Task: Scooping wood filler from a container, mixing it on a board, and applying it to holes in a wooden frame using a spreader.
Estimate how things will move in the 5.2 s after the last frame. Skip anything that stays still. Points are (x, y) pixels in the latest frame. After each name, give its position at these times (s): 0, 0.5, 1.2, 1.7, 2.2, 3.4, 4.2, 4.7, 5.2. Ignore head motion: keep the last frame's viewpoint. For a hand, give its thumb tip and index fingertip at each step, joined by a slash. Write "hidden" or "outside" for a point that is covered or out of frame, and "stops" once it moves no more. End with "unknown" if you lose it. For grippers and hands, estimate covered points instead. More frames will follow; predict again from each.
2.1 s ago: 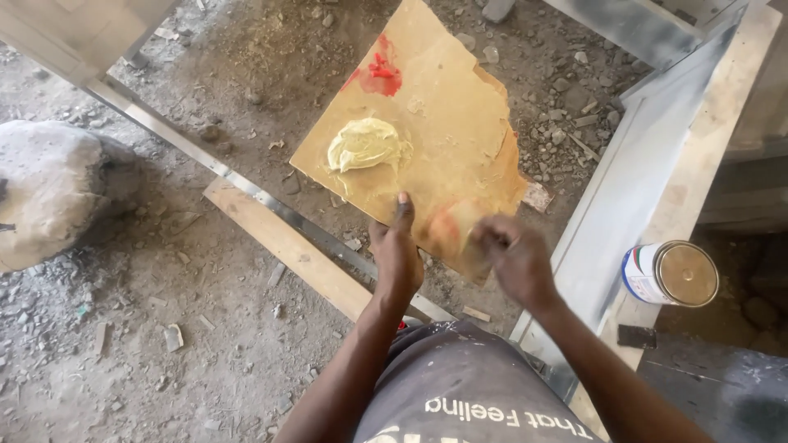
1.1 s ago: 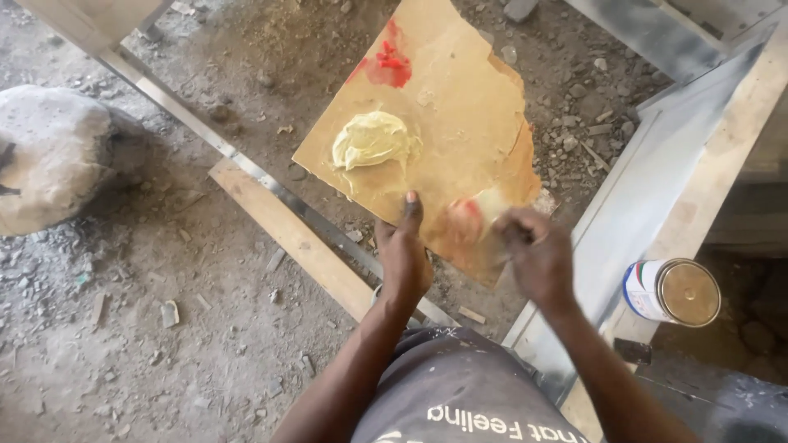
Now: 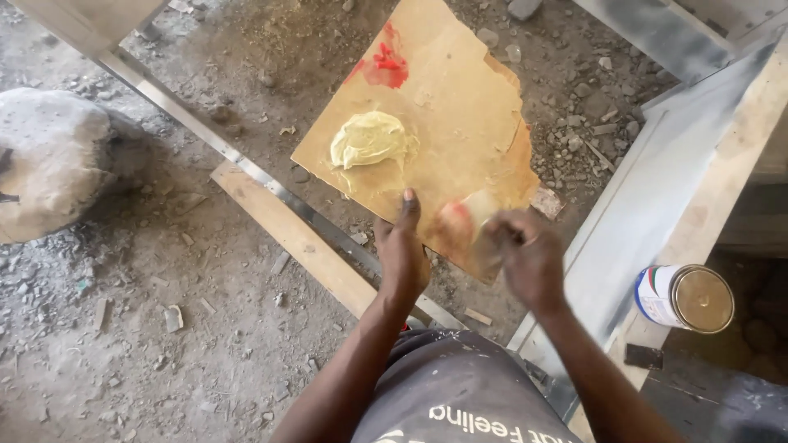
plywood mixing board with filler: (421, 138) (375, 141) (360, 135) (365, 115) (431, 32) outside outside outside outside
small flat filler spreader: (478, 224) (468, 255) (445, 230) (472, 158) (491, 104) outside outside outside outside
left hand: (407, 205)/(399, 203) (364, 203)/(365, 201) (347, 198)/(348, 194) (363, 156)/(349, 172) (437, 74)/(454, 82) outside outside outside outside
right hand: (493, 225)/(490, 228) (482, 259)/(480, 260) (454, 223)/(458, 217) (485, 154)/(486, 157) (507, 91)/(502, 93) outside outside outside outside

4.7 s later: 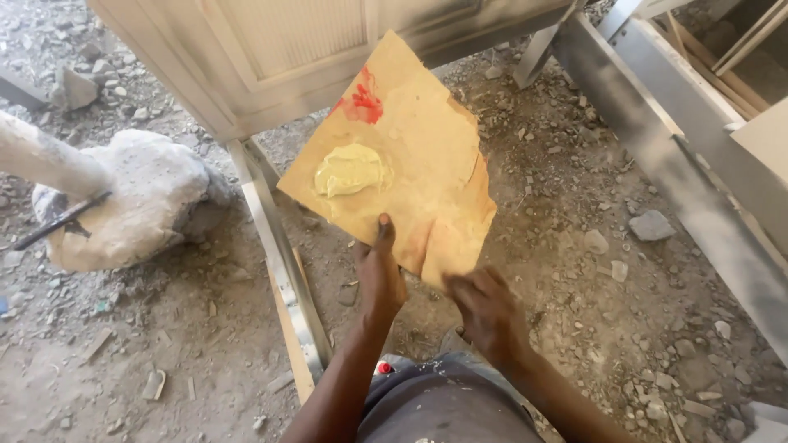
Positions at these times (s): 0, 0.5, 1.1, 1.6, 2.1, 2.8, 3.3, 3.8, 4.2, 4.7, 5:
plywood mixing board with filler: (394, 162) (380, 163) (379, 177) (375, 163) (391, 180) (370, 168) (373, 166) (366, 153) (377, 154) (396, 159) (411, 162)
small flat filler spreader: (448, 265) (479, 249) (420, 269) (444, 278) (460, 240) (436, 276) (436, 223) (438, 227) (422, 235) (423, 254) (478, 242)
left hand: (381, 216)/(380, 211) (367, 221)/(363, 218) (362, 231)/(363, 232) (363, 223)/(362, 222) (373, 227)/(373, 223) (355, 220)/(356, 220) (357, 208)/(361, 207) (347, 196)/(345, 200) (357, 200)/(355, 199) (374, 196)/(371, 195) (387, 210)/(382, 207)
right hand: (456, 284)/(450, 283) (483, 246)/(484, 255) (424, 290)/(423, 287) (463, 257)/(465, 264) (473, 239)/(471, 243) (448, 257)/(454, 259) (449, 223)/(448, 228) (450, 224)/(450, 238) (440, 216)/(440, 223) (428, 279)/(426, 281) (492, 238)/(490, 246)

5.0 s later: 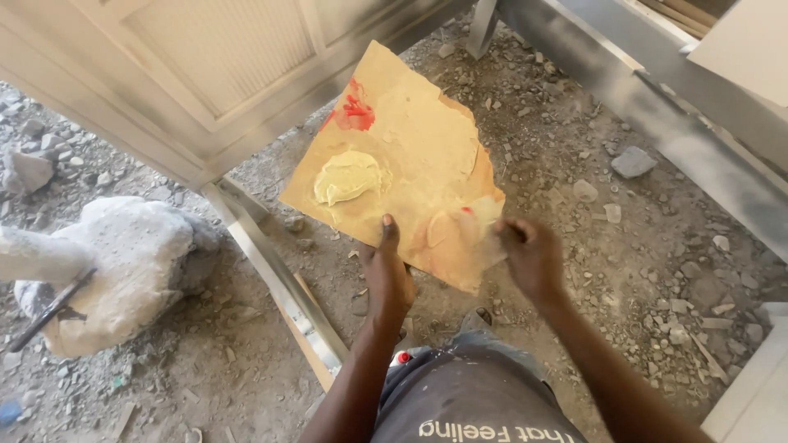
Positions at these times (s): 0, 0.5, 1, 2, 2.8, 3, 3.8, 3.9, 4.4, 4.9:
plywood mixing board with filler: (396, 170) (445, 176) (476, 167) (510, 141) (511, 134) (511, 142) (477, 130) (478, 134) (503, 139) (490, 149)
small flat filler spreader: (484, 234) (479, 260) (544, 242) (568, 221) (566, 215) (571, 217) (571, 246) (582, 236) (579, 194) (577, 196)
left hand: (386, 224)/(379, 220) (429, 213)/(434, 217) (461, 197)/(463, 210) (505, 178)/(491, 186) (499, 180)/(482, 180) (495, 173)/(481, 172) (473, 184)/(462, 183) (471, 184)/(460, 182) (486, 174)/(486, 211) (480, 182)/(475, 224)
right hand: (498, 227)/(496, 235) (493, 238)/(494, 233) (566, 237)/(558, 239) (585, 213)/(578, 212) (586, 191)/(581, 197) (582, 209)/(580, 210) (582, 230)/(576, 237) (592, 221)/(585, 230) (591, 190)/(585, 198) (591, 191)/(585, 200)

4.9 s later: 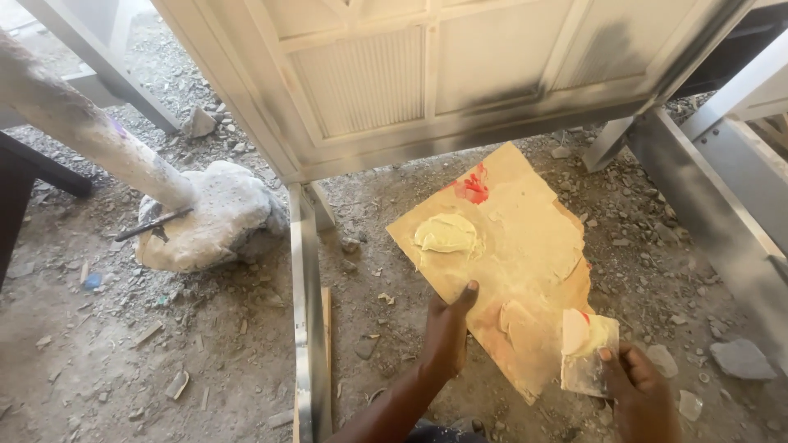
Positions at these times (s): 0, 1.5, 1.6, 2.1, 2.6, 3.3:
plywood mixing board with filler: (500, 261) (566, 254) (558, 260) (662, 234) (682, 159) (763, 146)
small flat filler spreader: (589, 352) (576, 364) (609, 387) (688, 354) (727, 265) outside
left hand: (479, 287)/(453, 322) (524, 318)/(531, 304) (508, 331)/(524, 300) (651, 260)/(625, 248) (668, 174)/(642, 180) (755, 155)/(722, 162)
right hand: (605, 354)/(597, 361) (603, 375)/(600, 387) (625, 403)/(623, 399) (711, 368)/(701, 367) (746, 269)/(733, 273) outside

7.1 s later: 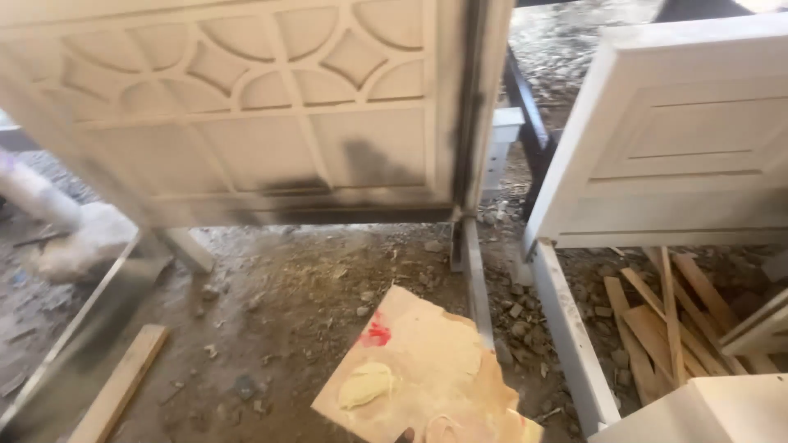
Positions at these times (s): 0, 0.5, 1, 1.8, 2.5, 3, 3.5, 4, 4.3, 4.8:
plywood mixing board with filler: hidden (383, 379) (393, 427) outside outside outside outside outside outside outside
small flat filler spreader: hidden outside outside (513, 413) (510, 409) outside outside outside outside outside

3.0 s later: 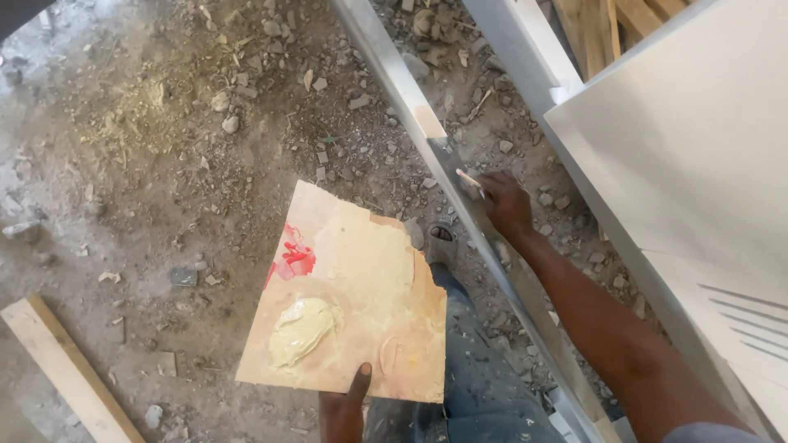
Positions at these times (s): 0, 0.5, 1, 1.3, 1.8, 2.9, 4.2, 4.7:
plywood mixing board with filler: (342, 302) (350, 302) (344, 313) (339, 298) (349, 301) (350, 289) (376, 288) (368, 286)
small flat filler spreader: (470, 182) (470, 185) (474, 208) (474, 166) (483, 192) (483, 213) (498, 262) (515, 267)
left hand: (367, 362)/(343, 348) (370, 366)/(344, 342) (364, 373)/(332, 348) (357, 365)/(328, 342) (368, 367)/(344, 347) (365, 362)/(334, 341) (378, 361)/(346, 328) (366, 358)/(341, 331)
right hand: (486, 189)/(473, 176) (491, 184)/(476, 182) (490, 206)/(472, 205) (488, 164)/(488, 161) (495, 187)/(494, 183) (485, 224)/(488, 214) (497, 276)/(501, 261) (512, 279)/(519, 266)

